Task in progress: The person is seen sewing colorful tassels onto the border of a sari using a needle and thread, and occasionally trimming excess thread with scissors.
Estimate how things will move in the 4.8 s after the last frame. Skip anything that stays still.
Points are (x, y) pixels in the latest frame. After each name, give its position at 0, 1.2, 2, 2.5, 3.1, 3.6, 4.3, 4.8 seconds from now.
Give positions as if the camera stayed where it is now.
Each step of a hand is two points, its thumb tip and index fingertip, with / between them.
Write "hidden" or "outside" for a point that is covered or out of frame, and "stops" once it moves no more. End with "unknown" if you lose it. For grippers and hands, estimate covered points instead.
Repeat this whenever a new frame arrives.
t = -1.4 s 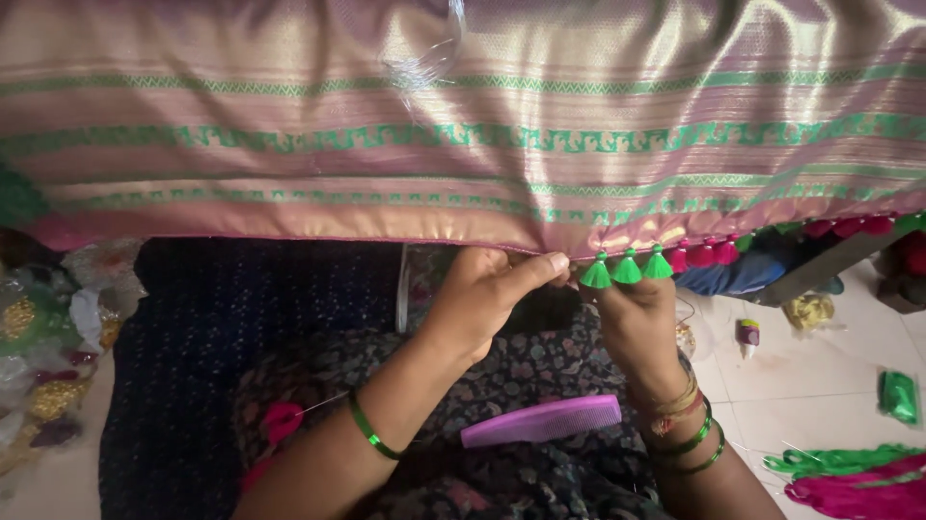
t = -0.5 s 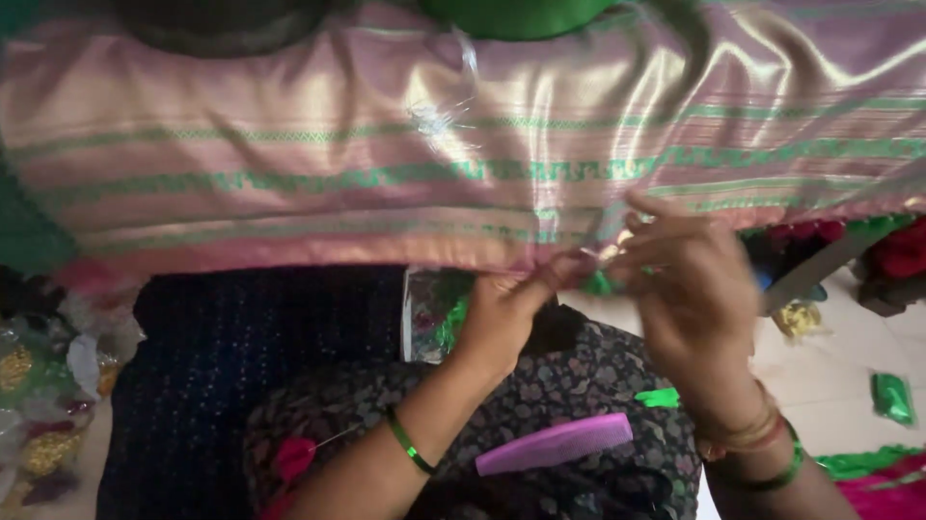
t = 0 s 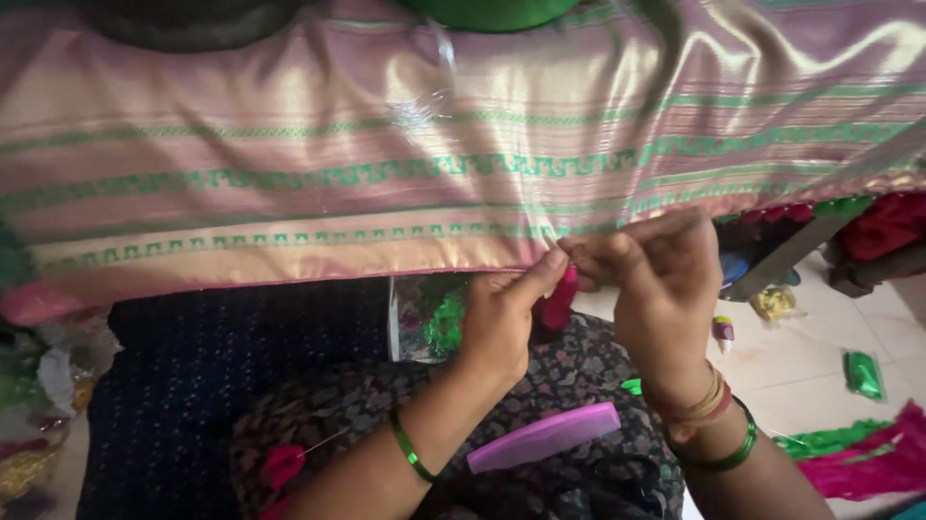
pink and green silk sari: (441, 166) (498, 203) (498, 203) (498, 203) (498, 203) (498, 203) (429, 170) (435, 175)
pink tassel thread bundle: (558, 299) (588, 277) (588, 277) (588, 277) (588, 277) (588, 277) (588, 277) (549, 289)
pink tassel thread bundle: (284, 464) (284, 464) (331, 446) (410, 416) (512, 377) (531, 399) (532, 384) (563, 394)
left hand: (556, 258)/(578, 262) (498, 331)/(505, 322) (326, 432)/(325, 428) (381, 401)/(381, 397) (500, 385)/(502, 372) (494, 391)/(500, 389) (511, 284)/(501, 260) (527, 287)/(533, 269)
right hand: (621, 237)/(630, 237) (704, 327)/(702, 326) (652, 315)/(656, 300) (533, 340)/(528, 336) (525, 356)/(521, 345) (521, 367)/(519, 366) (541, 361)/(541, 359) (572, 362)/(567, 360)

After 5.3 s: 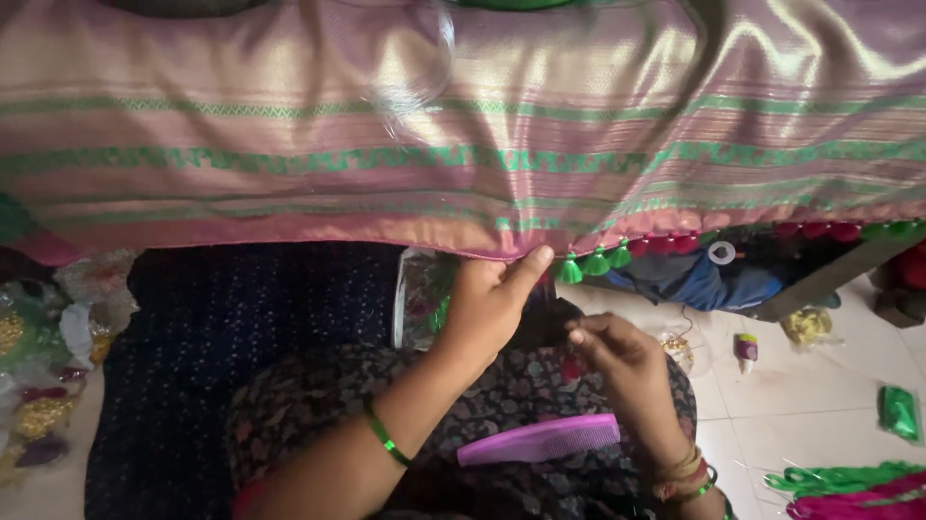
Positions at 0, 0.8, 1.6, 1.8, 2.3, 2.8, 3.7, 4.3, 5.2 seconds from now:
pink and green silk sari: (456, 144) (440, 145) (447, 143) (451, 141) (463, 141) (481, 144) (444, 142) (451, 138) (500, 223)
pink tassel thread bundle: (564, 287) (559, 310) (577, 313) (578, 314) (582, 315) (585, 316) (551, 283) (538, 293) (547, 297)
pink tassel thread bundle: (570, 368) hidden hidden hidden (595, 277) (575, 310) (542, 282) (532, 288) (537, 297)
left hand: (547, 252)/(554, 250) (556, 287)/(570, 293) (572, 291)/(578, 283) (574, 288)/(577, 276) (582, 296)/(591, 286) (564, 290)/(565, 286) (508, 293)/(485, 246) (538, 284)/(546, 285) (562, 257)/(565, 246)
right hand: (575, 339)/(572, 329) (585, 284)/(579, 284) (607, 274)/(615, 262) (615, 261)/(634, 247) (660, 230)/(673, 228) (669, 304)/(669, 304) (711, 331)/(719, 330) (576, 279)/(548, 258) (549, 413)/(543, 404)

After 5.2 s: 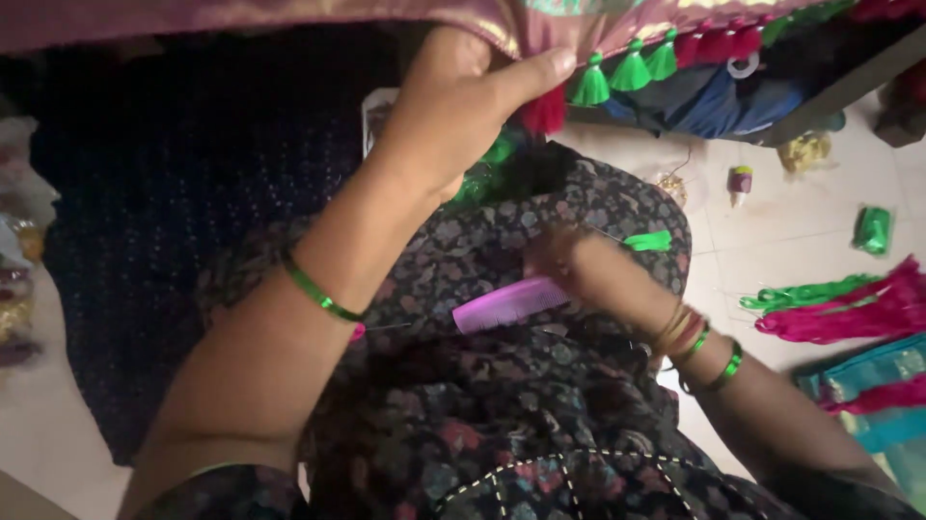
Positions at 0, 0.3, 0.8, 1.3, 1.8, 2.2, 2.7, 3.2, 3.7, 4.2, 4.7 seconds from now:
pink and green silk sari: (477, 14) outside outside outside outside outside outside outside outside stops
pink plastic comb: (521, 300) (532, 294) (632, 169) (635, 162) (517, 302) stops
pink tassel thread bundle: (550, 111) (541, 105) (521, 102) (523, 104) (535, 122) (516, 108) (569, 137) (565, 127) stops
pink tassel thread bundle: (537, 113) (529, 106) (507, 105) (509, 106) (528, 118) (506, 110) (560, 138) (557, 130) (555, 131) stops
left hand: (567, 57)/(570, 41) (564, 52)/(565, 35) (536, 50)/(550, 55) (541, 53)/(547, 73) (541, 120)/(554, 124) (527, 130)/(517, 118) (570, 104)/(575, 130) (575, 94)/(574, 114) (572, 94)/(572, 114) (566, 89)/(563, 123) (563, 90)/(570, 94)
right hand: (547, 264)/(540, 256) (544, 299)/(531, 287) (627, 192)/(573, 157) (617, 192)/(571, 158) (597, 147)/(569, 122) (559, 81)/(546, 83) (580, 160)/(569, 169) outside outside outside outside

